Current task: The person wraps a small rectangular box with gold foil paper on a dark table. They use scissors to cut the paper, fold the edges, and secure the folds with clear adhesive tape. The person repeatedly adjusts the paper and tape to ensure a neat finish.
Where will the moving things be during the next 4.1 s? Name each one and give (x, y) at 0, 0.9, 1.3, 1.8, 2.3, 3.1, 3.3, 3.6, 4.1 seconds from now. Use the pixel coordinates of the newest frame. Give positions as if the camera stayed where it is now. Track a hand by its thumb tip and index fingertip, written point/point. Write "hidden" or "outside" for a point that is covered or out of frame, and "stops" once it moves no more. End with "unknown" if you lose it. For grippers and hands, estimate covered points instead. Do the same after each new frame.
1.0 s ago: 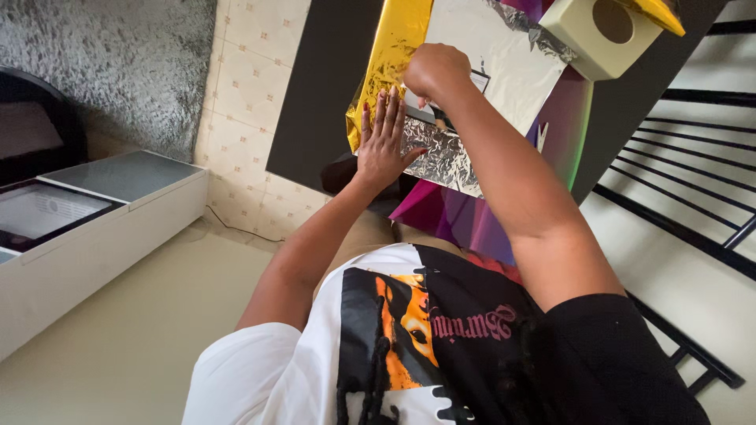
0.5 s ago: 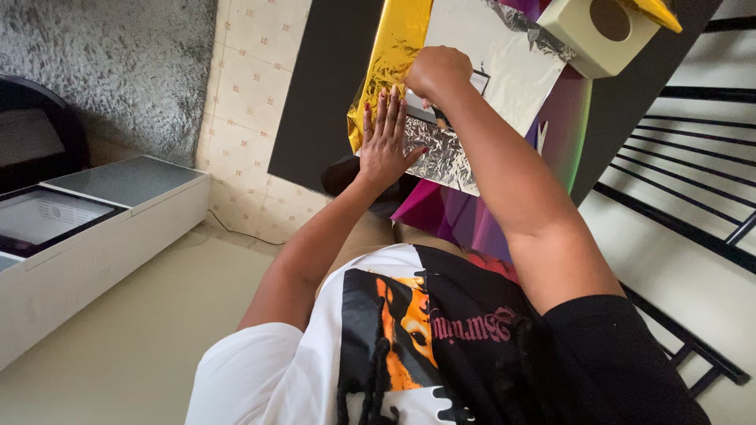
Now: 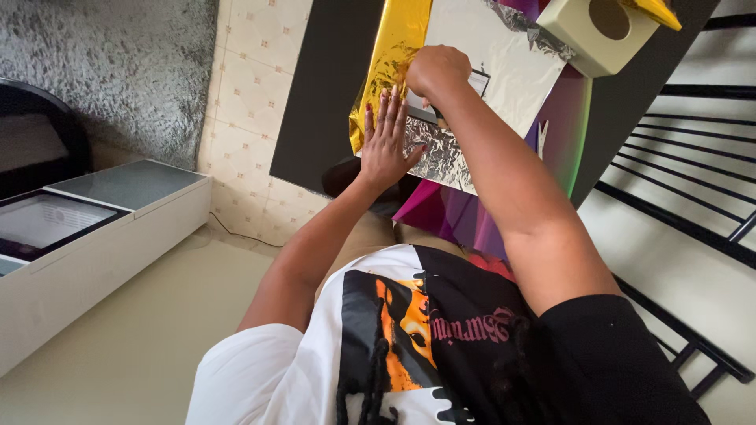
roll of clear adhesive tape: hidden (421, 104) (427, 99) (430, 101) (428, 102) (433, 104) (438, 105) (451, 110) (456, 115)
silver scissors: (542, 139) (542, 139) (542, 139) (542, 139) (542, 139) (542, 139) (542, 139) (542, 139) (540, 189)
left hand: (424, 145)/(401, 98) (419, 139)/(400, 87) (417, 140)/(400, 86) (416, 142)/(401, 87) (423, 140)/(400, 83) (386, 102)/(338, 66) (369, 93)/(341, 60) (426, 114)/(443, 88) (429, 126)/(446, 98)
right hand: (423, 75)/(425, 93) (428, 117)/(447, 92) (426, 88)/(433, 86) (425, 89)/(440, 89) (425, 92)/(439, 97) (445, 97)/(444, 101) (450, 96)/(449, 99) (472, 112)/(475, 105) (502, 192)/(528, 183)

